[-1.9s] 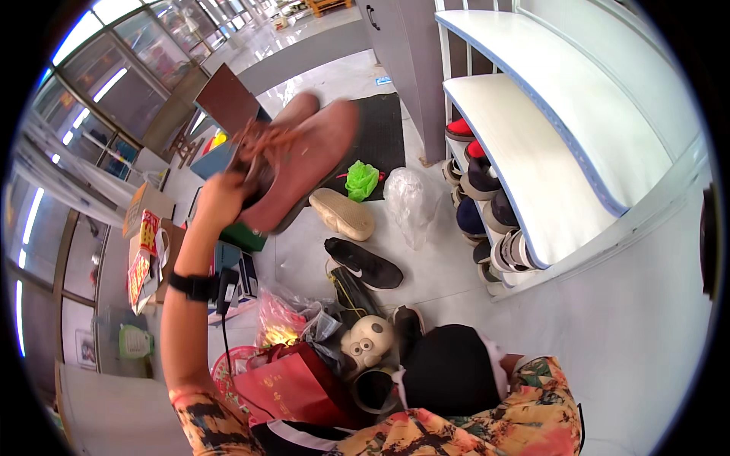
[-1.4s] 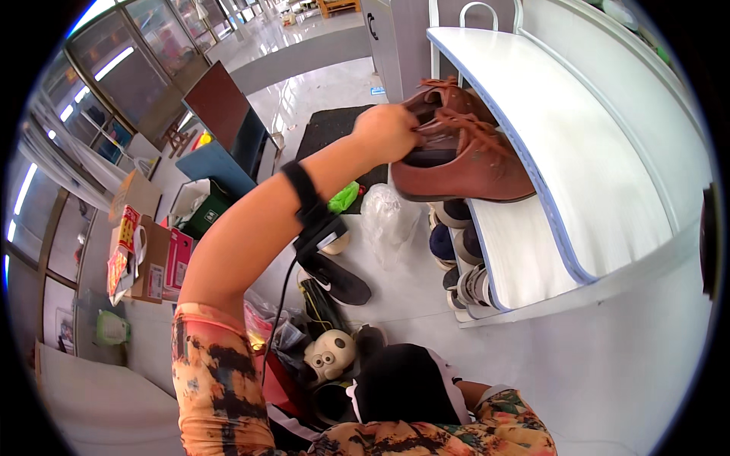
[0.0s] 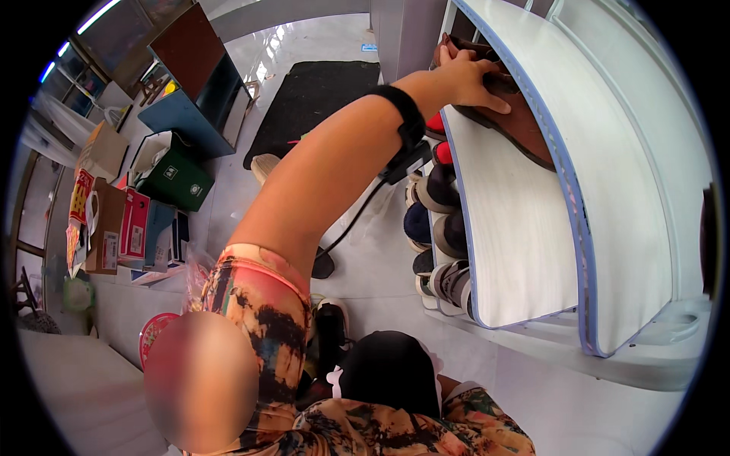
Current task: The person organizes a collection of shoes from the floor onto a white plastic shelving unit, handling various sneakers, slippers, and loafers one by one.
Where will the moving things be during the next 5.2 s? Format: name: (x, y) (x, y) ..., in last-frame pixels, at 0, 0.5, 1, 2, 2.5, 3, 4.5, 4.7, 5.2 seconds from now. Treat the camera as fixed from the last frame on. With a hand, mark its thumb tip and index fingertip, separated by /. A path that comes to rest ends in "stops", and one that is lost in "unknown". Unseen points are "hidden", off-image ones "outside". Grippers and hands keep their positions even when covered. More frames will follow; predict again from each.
pair of brown leather shoes: (508, 103) (509, 97) (488, 87) stops
black sneaker with white sole: (323, 266) (323, 266) (323, 266) (323, 266) (323, 266) (323, 266) (258, 231) (235, 219) (222, 282)
black sneaker with white sole: (331, 331) (331, 331) (331, 331) (331, 331) (331, 331) (331, 331) (294, 318) (242, 297) (160, 304)
red paper gift bag: (214, 372) (214, 372) (214, 372) (208, 380) (202, 383) stops
clear plastic bag with pink and yellow contents: (197, 277) (197, 277) (197, 277) (197, 277) (167, 306) (167, 319) (174, 314) stops
gray plastic bag: (247, 320) (247, 320) (247, 320) (247, 320) (247, 320) (238, 325) (220, 357) stops
left hand: (493, 103)/(491, 65) (493, 99)/(473, 71) (327, 167)/(327, 137) (214, 356)/(209, 352) (191, 367)/(185, 366) (203, 342)/(205, 328) (274, 324)/(270, 322) (225, 311)/(214, 306) (167, 323)/(159, 313)

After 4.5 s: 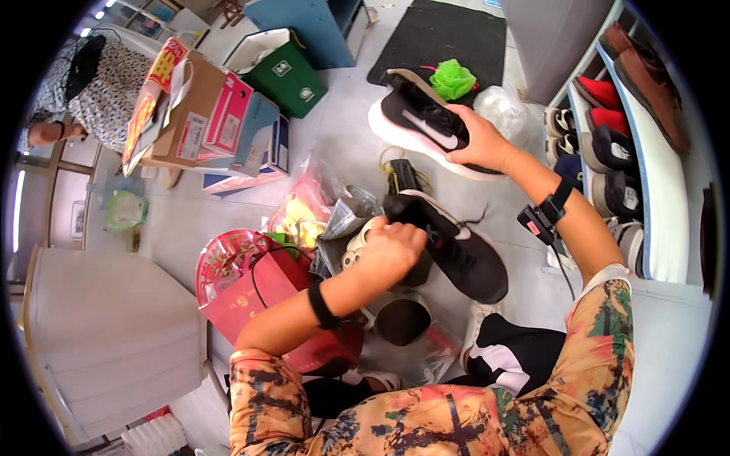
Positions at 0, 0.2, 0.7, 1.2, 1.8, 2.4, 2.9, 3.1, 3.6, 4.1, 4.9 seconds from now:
black sneaker with white sole: (433, 131) (419, 107) (380, 180) (378, 210) (379, 210) (374, 203) (384, 190) (360, 188) (389, 191) (418, 175) (640, 199)
black sneaker with white sole: (451, 243) (414, 201) (265, 202) (334, 210) (336, 202) (330, 199) (272, 161) (268, 168) (334, 183) (360, 143) (631, 124)
left hand: (417, 248)/(414, 245) (374, 218)/(362, 208) (265, 231)/(255, 216) (341, 272)/(342, 240) (307, 240)/(308, 233) (305, 214)/(303, 205) (254, 190)/(258, 177) (244, 200)/(244, 196) (312, 221)/(304, 214) (387, 218)/(358, 172) (617, 134)/(616, 119)
right hand: (451, 150)/(448, 108) (439, 129)/(420, 85) (413, 188)/(379, 162) (390, 212)/(382, 205) (397, 209)/(405, 207) (396, 182)/(404, 179) (388, 146)/(387, 143) (387, 149)/(385, 145) (389, 151)/(396, 149) (438, 140)/(449, 146) (681, 214)/(680, 213)

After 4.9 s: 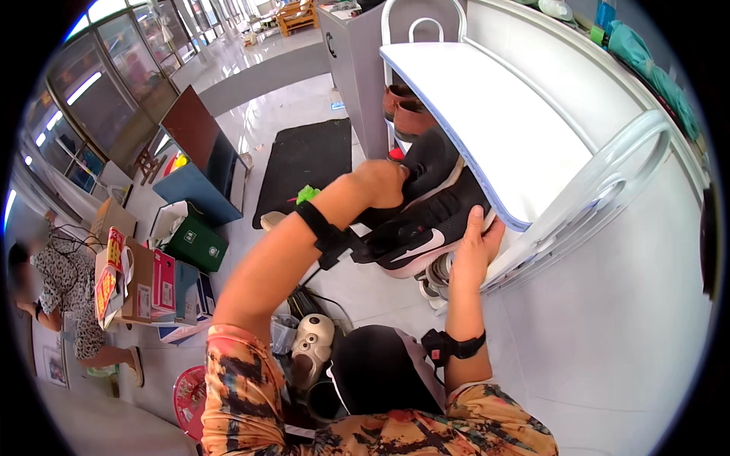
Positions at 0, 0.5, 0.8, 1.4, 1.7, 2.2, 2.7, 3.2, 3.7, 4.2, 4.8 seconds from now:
black sneaker with white sole: (428, 231) (440, 209) (442, 206) (484, 193) (466, 187) stops
black sneaker with white sole: (422, 168) (440, 154) stops
cream cartoon-face clog: (273, 220) (273, 220) (273, 220) (273, 220) (273, 220) (273, 220) (296, 228) (339, 250) (384, 273) (421, 282) (486, 225)
cream cartoon-face clog: (310, 348) (310, 348) (310, 348) (310, 348) (310, 348) (313, 340) (316, 330) (289, 322) (294, 305) stops
left hand: (399, 193)/(400, 178) (439, 156)/(436, 123) (425, 248)/(392, 175) (478, 217)/(452, 159) (313, 248)/(307, 233) (327, 359)/(315, 365) (316, 340)/(318, 345) (277, 328)/(278, 333) (369, 312)/(336, 242) (389, 333)/(385, 258) (460, 247)/(481, 189)
right hand: (482, 207)/(495, 200) (480, 210)/(507, 199) (467, 224)/(491, 198) (457, 247)/(456, 230) (415, 280)/(403, 271) (330, 270)/(333, 254) (313, 239)/(323, 228) (392, 284)/(390, 259) (410, 337)/(423, 288) (407, 334)/(428, 292) (452, 283)/(467, 252)

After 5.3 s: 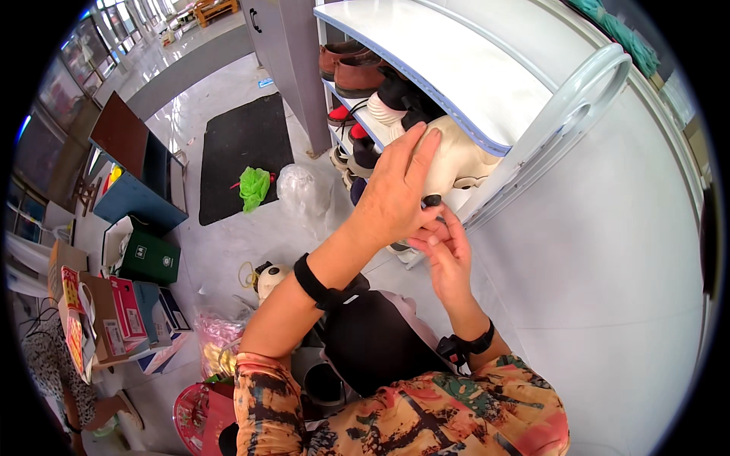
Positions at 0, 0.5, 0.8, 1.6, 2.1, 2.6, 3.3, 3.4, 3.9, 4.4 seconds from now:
cream cartoon-face clog: (273, 282) (273, 282) (273, 282) (278, 301) (286, 303) (339, 179) (361, 158) (363, 149) (385, 111) (402, 97)
left hand: (435, 203)/(437, 133) (451, 200)/(465, 136) (450, 195)/(450, 130) (270, 303)/(261, 296) (272, 273)/(270, 265) (294, 242)/(253, 188) (366, 248)/(314, 177) (360, 233)/(310, 163) (371, 142)/(342, 89) (415, 123)/(359, 70)
right hand: (432, 235)/(438, 202) (405, 241)/(400, 225) (385, 246)/(381, 230) (367, 273)/(361, 266) (335, 271)/(308, 230) (350, 243)/(352, 219) (361, 230)/(356, 208) (368, 226)/(356, 203) (365, 254)/(362, 229) (364, 249)/(358, 235)

